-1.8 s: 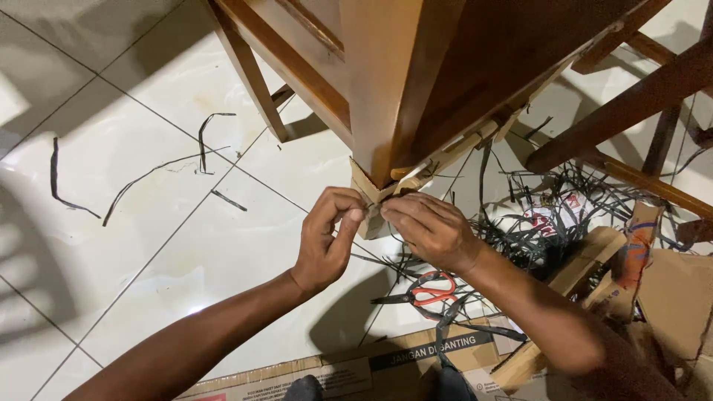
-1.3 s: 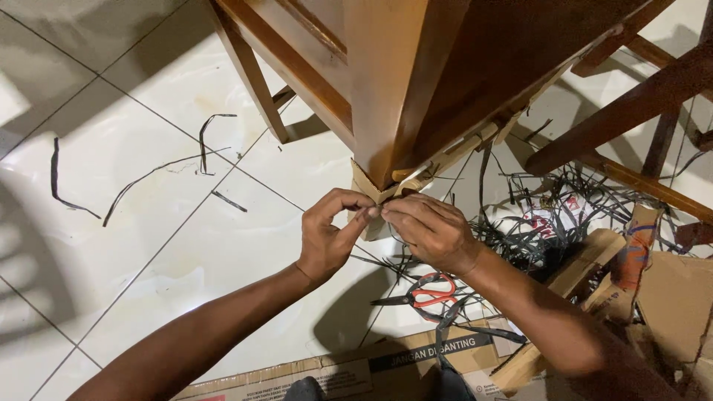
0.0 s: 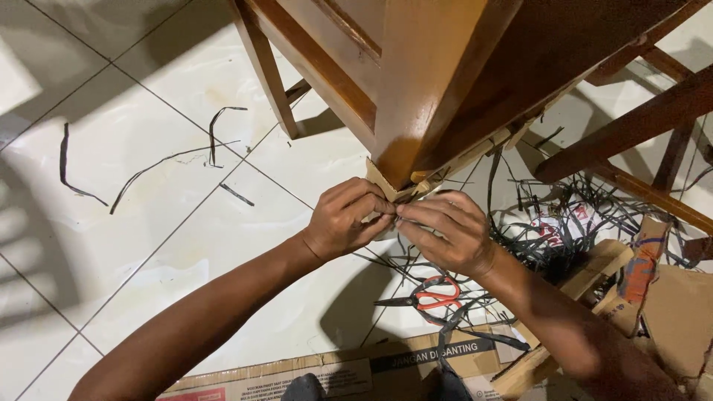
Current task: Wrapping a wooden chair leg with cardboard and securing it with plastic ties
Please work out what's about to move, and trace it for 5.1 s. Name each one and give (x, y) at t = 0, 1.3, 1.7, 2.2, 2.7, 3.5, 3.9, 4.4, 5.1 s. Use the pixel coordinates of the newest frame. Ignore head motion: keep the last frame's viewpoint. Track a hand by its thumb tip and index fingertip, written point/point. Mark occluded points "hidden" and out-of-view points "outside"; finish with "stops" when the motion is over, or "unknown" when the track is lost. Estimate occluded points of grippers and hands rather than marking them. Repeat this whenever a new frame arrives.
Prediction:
right hand: (406, 222)/(400, 226) (405, 223)/(409, 229) (398, 226)/(405, 237) (410, 212)/(407, 217) (407, 208)/(411, 206) (401, 209)/(393, 211) (403, 213)/(396, 206) (399, 214)/(393, 210) (400, 216)/(401, 212)

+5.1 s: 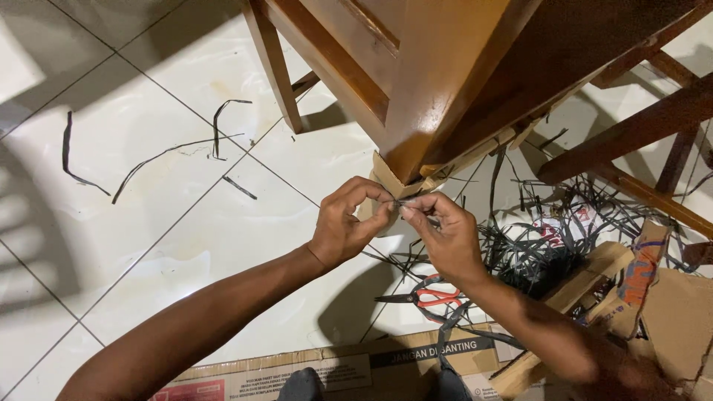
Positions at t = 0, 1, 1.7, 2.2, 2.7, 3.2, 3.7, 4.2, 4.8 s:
left hand: (389, 203)/(388, 202) (379, 194)/(381, 194) (393, 204)/(389, 201) (389, 201)/(390, 202) (387, 200)/(384, 201) (383, 196)/(381, 197) (384, 196)/(381, 197) (382, 195)/(380, 195) (398, 221)/(375, 173)
right hand: (405, 210)/(406, 207) (407, 217)/(407, 217) (410, 202)/(406, 208) (418, 200)/(411, 206) (414, 211)/(416, 215) (414, 216)/(409, 221) (403, 219)/(402, 220) (416, 212)/(416, 214) (405, 225)/(406, 220)

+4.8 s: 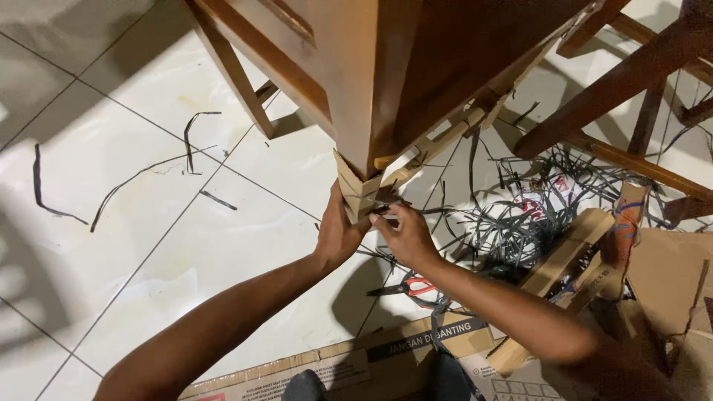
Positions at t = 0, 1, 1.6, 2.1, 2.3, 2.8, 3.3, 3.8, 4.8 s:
black plastic tie: hidden hidden (506, 247) (469, 244) (452, 251) (456, 247) (450, 220) (374, 250) (388, 246)
thin black plastic strip: hidden hidden hidden hidden (461, 248) (403, 250) (308, 275) (170, 332) (170, 332)
left hand: (373, 216)/(346, 171) (381, 215)/(363, 189) (434, 280)/(430, 272) (451, 261)/(449, 259) (464, 254)/(460, 254) (384, 246)/(382, 254) (300, 283)/(296, 280) (383, 270)/(384, 261) (380, 250)/(374, 248)
right hand: (383, 218)/(385, 214) (393, 239)/(391, 234) (505, 246)/(501, 241) (482, 243)/(477, 240) (454, 259)/(451, 253) (462, 249)/(461, 246) (454, 218)/(454, 217) (379, 247)/(375, 244) (415, 213)/(407, 218)

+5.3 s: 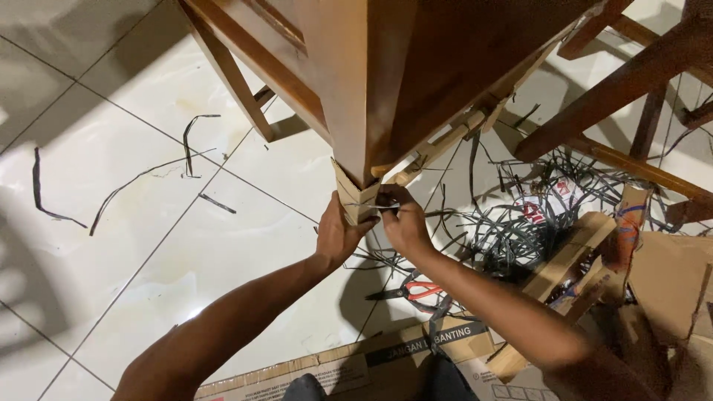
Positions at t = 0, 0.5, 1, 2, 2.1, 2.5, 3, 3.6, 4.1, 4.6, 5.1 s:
black plastic tie: (377, 219) (368, 220) (323, 190) (335, 204) (336, 205) (337, 220) (354, 238) (357, 239) (346, 219) (333, 181) (337, 178)
left hand: (377, 223)/(349, 195) (376, 224)/(355, 185) (370, 213)/(356, 165) (330, 190)/(331, 192) (326, 192)/(329, 195) (337, 220)/(338, 223) (354, 236)/(353, 238) (355, 237)/(356, 235) (333, 215)/(336, 213) (334, 189)/(339, 184) (340, 185)/(344, 185)
right hand: (386, 212)/(384, 204) (374, 223)/(372, 222) (341, 225)/(364, 215) (343, 212)/(357, 210) (341, 215)/(357, 213) (348, 223)/(376, 235) (363, 248)/(358, 249) (363, 245)/(355, 244) (390, 212)/(388, 216) (390, 170)/(384, 171) (381, 180)/(380, 181)

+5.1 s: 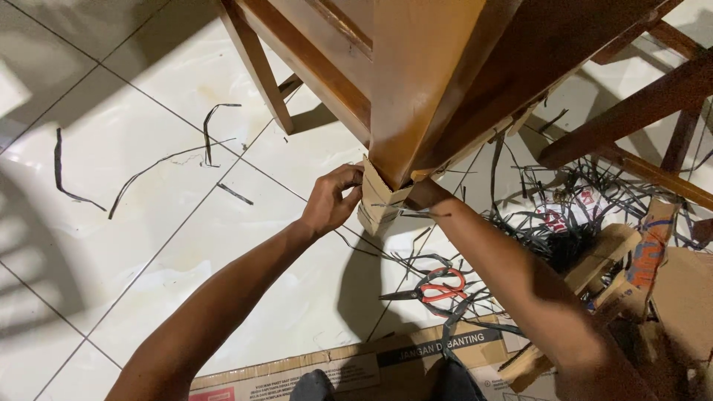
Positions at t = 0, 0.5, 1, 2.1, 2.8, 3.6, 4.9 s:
black plastic tie: (360, 178) (362, 199) (364, 209) (365, 230) (379, 229) (372, 242) (368, 250)
left hand: (364, 186)/(369, 186) (357, 192)/(358, 193) (350, 195)/(354, 201) (337, 206)/(339, 210) (371, 211)/(376, 216) (364, 229)/(367, 233) (373, 256)/(376, 259)
right hand: (403, 182)/(402, 183) (401, 199)/(405, 197) (404, 221)/(411, 235) (404, 236)/(395, 231) (395, 238)/(388, 232) (377, 261)/(370, 252) (371, 238)/(366, 229)

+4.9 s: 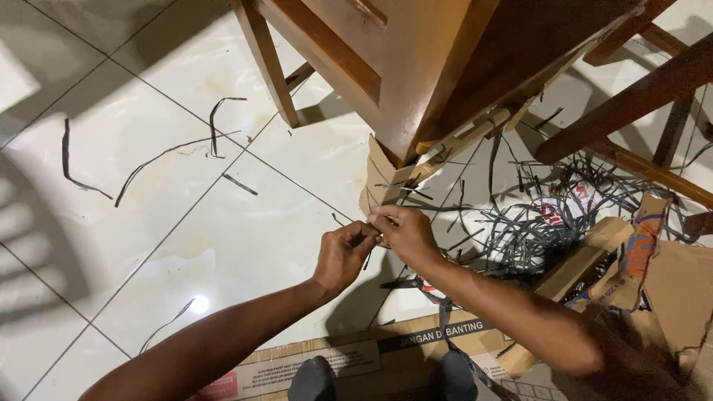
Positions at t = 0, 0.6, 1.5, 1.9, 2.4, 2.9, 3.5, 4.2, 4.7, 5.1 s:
black plastic tie: (371, 232) (378, 237) (377, 221) (376, 226) (375, 221) (381, 209) (386, 206) stops
left hand: (376, 237)/(379, 240) (368, 249)/(372, 244) (367, 216)/(375, 216) (373, 227)/(378, 226) (368, 221)/(366, 227) (357, 188)/(358, 193) (365, 171)/(370, 181) (354, 188)/(357, 199) (373, 217)/(372, 220) (376, 232)/(372, 229)
right hand: (374, 220)/(370, 213) (383, 227)/(377, 225) (383, 224)/(381, 225) (382, 227)/(379, 226) (386, 227)/(384, 220) (401, 213)/(397, 210) (411, 213)/(400, 218) (415, 210)/(405, 221) (417, 210)/(402, 209) (416, 212)/(402, 210)

